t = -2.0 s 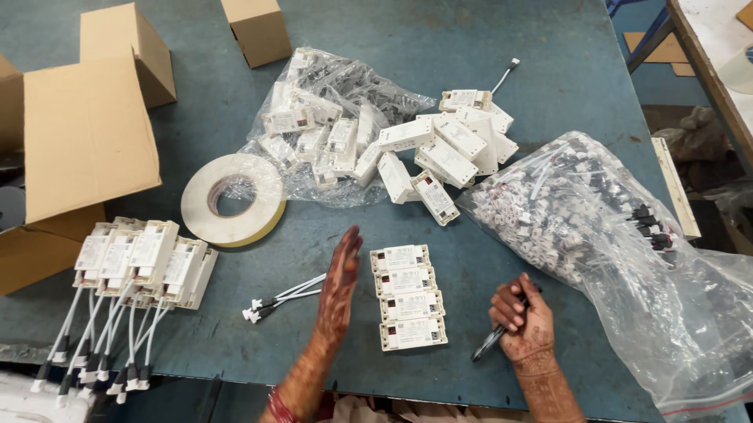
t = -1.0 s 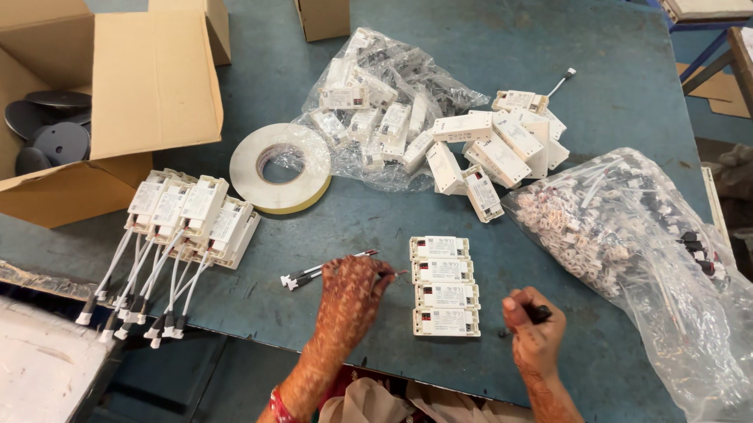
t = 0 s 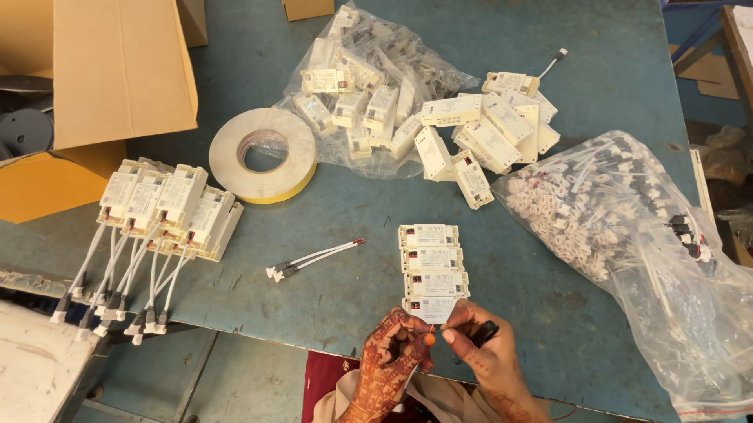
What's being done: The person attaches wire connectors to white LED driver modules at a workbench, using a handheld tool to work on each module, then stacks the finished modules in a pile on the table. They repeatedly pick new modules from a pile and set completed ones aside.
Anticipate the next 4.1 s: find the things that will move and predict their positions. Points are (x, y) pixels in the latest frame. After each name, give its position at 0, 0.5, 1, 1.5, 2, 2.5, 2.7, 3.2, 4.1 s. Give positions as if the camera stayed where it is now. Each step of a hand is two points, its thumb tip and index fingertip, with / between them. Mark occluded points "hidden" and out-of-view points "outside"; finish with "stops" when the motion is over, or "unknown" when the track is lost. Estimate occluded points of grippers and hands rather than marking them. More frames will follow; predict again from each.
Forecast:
black pen-like tool: (479, 337) (495, 347) (486, 365) (488, 352) (495, 343) (497, 346) (492, 353) (490, 360) (510, 322)
short white wire connector: (406, 336) (406, 338) (408, 338) (408, 342) (413, 339) (412, 345) (414, 345) (411, 348) (369, 324)
left hand: (429, 339)/(426, 330) (426, 341)/(426, 327) (427, 342)/(427, 330) (435, 339)/(427, 327) (443, 339)/(433, 329) (440, 344)/(431, 335) (438, 346)/(430, 335) (430, 345)/(435, 345) (395, 318)/(400, 311)
right hand: (446, 332)/(451, 333) (455, 341)/(457, 331) (448, 339)/(450, 324) (450, 332)/(454, 323) (457, 333)/(466, 328) (454, 335)/(459, 320) (452, 338)/(455, 326) (454, 339)/(454, 325) (478, 308)/(487, 308)

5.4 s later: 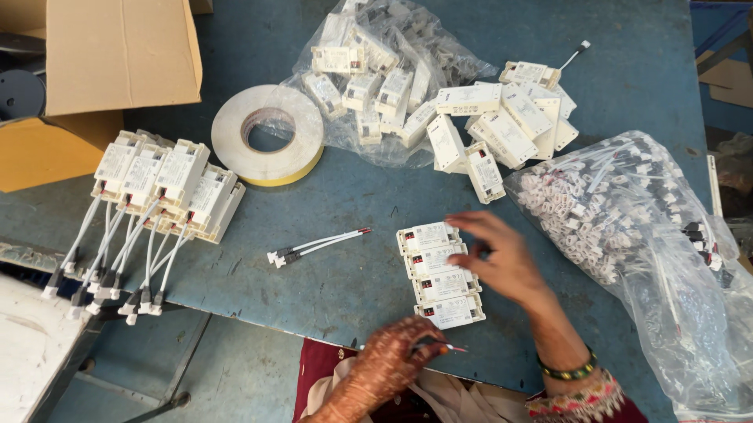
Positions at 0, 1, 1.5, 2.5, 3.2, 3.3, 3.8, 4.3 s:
black pen-like tool: (480, 253) (470, 337) (532, 342) (489, 363) (531, 333) (528, 329) (478, 319) (472, 320)
short white wire connector: (412, 347) (393, 338) (388, 333) (394, 338) (387, 333) stops
left hand: (441, 354)/(442, 346) (411, 339)/(416, 326) (409, 329)/(408, 320) (416, 341)/(416, 328) (408, 331)/(407, 322) stops
right hand: (453, 262)/(451, 225) (438, 342)/(447, 345) (636, 375)/(536, 368) (445, 337)/(449, 325) (513, 317)/(524, 314) (558, 336)/(530, 320) (538, 320)/(487, 339) (525, 320)/(480, 342)

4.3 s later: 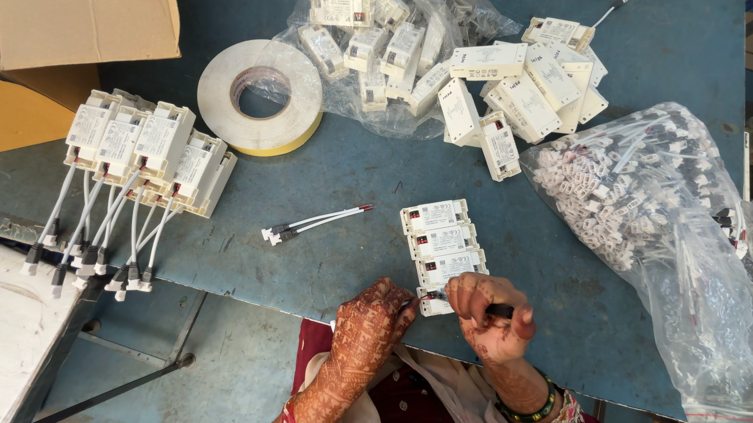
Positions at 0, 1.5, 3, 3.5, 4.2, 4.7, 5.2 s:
black pen-like tool: (476, 304) (497, 324) (510, 312) (466, 305) (470, 319) (472, 322) (501, 294)
short white wire connector: (382, 311) (383, 316) (382, 309) (383, 311) (390, 316) (396, 319) (390, 308)
left hand: (413, 308)/(411, 301) (410, 324)/(417, 307) (410, 309)/(412, 294) (413, 310)/(415, 297) (421, 321)/(420, 301) (429, 328)/(427, 307) (420, 310)/(418, 293)
right hand: (534, 307)/(483, 325) (456, 318)/(459, 300) (596, 327)/(503, 329) (521, 302)/(477, 325) (520, 325)/(481, 339) (521, 333)/(482, 344) (567, 279)/(518, 308)

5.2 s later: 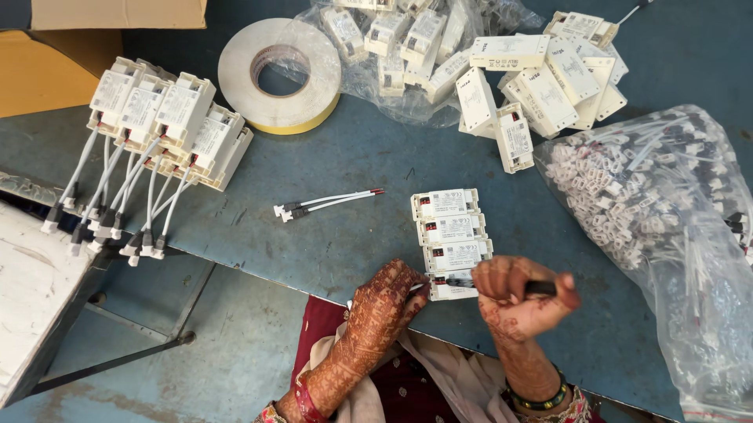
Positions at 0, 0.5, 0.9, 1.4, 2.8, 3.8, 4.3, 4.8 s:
black pen-like tool: (506, 286) (492, 281) (485, 295) (481, 305) (486, 312) (508, 308) (494, 311) (499, 297)
short white wire connector: (326, 200) (326, 200) (326, 200) (326, 200) (326, 200) (326, 200) (328, 195) (393, 258)
left hand: (423, 297)/(423, 281) (425, 294)/(424, 279) (428, 303)/(425, 288) (428, 314)/(426, 299) (419, 296)/(420, 286) (359, 195)/(356, 190) (357, 188)/(353, 188) (412, 261)/(416, 249)
right hand: (573, 274)/(522, 301) (551, 268)/(505, 295) (541, 291)/(499, 313) (535, 306)/(495, 329) (448, 309)/(442, 276) (471, 299)/(478, 273) (455, 302)/(461, 281) (458, 288)/(460, 276)

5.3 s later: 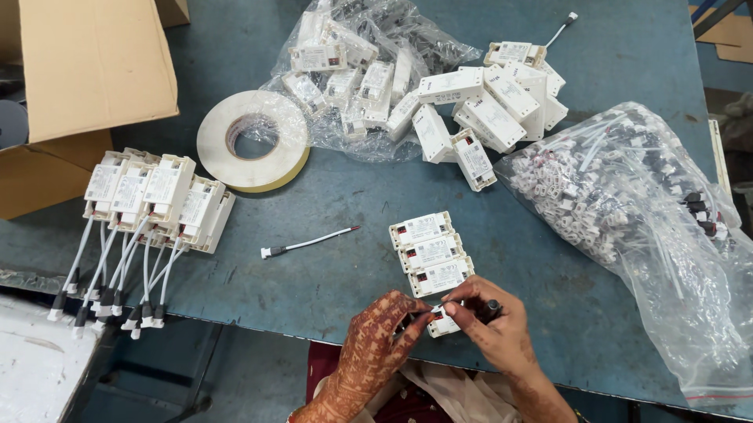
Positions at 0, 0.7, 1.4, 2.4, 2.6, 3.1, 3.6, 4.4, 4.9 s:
black pen-like tool: (488, 310) (509, 291) (503, 290) (461, 288) (458, 288) (456, 288) (473, 279) (456, 290) (516, 266)
short white wire connector: (398, 317) (369, 306) (369, 299) stops
left hand: (424, 321)/(423, 308) (401, 291)/(398, 284) (400, 295)/(403, 286) (410, 305)/(409, 291) (410, 306)/(410, 293) (415, 300)/(414, 288) (411, 299)/(410, 285) (416, 304)/(416, 292) (415, 299)/(415, 289)
right hand: (449, 307)/(450, 303) (484, 279)/(483, 278) (512, 291)/(477, 290) (492, 275)/(469, 306) (485, 277)/(467, 306) (491, 281)/(468, 307) (521, 263)/(490, 296) (488, 283)/(471, 309) (589, 245)/(538, 284)

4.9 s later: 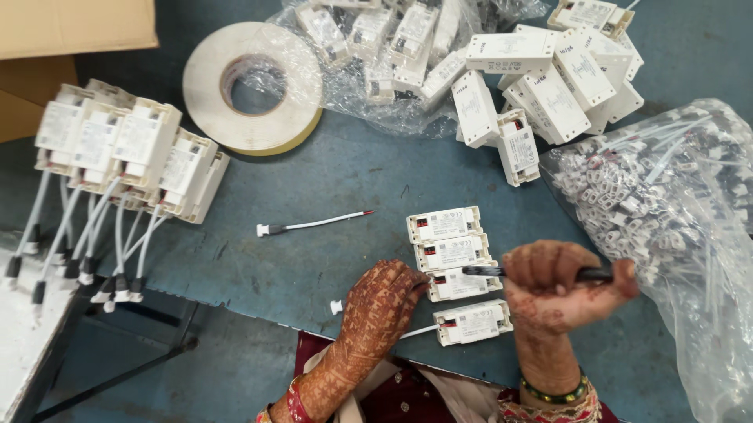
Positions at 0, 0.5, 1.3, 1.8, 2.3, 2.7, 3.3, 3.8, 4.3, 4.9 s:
black pen-like tool: (539, 273) (518, 253) (459, 262) (480, 257) (502, 248) (481, 247) (474, 252) (470, 262) (465, 264) (471, 266)
short white wire connector: (381, 295) (397, 291) stops
short white wire connector: (314, 223) (314, 220) (388, 257) (359, 257) (359, 258) (364, 258) (365, 263) (369, 266) (370, 268) (376, 270)
left hand: (421, 291)/(423, 280) (357, 215)/(353, 195) (414, 256)/(413, 244) (397, 244)/(398, 234) (397, 248)/(397, 242) (404, 249)/(402, 244) (406, 253)/(404, 247) (409, 265)/(408, 253) (411, 271)/(413, 255) (423, 280)/(418, 259)
right hand: (629, 266)/(560, 296) (606, 236)/(538, 260) (428, 240)/(428, 240) (483, 224)/(473, 230) (569, 233)/(501, 256) (540, 236)/(487, 260) (524, 242)/(478, 266) (512, 256)/(476, 279) (501, 260)/(478, 276) (512, 263)/(484, 285)

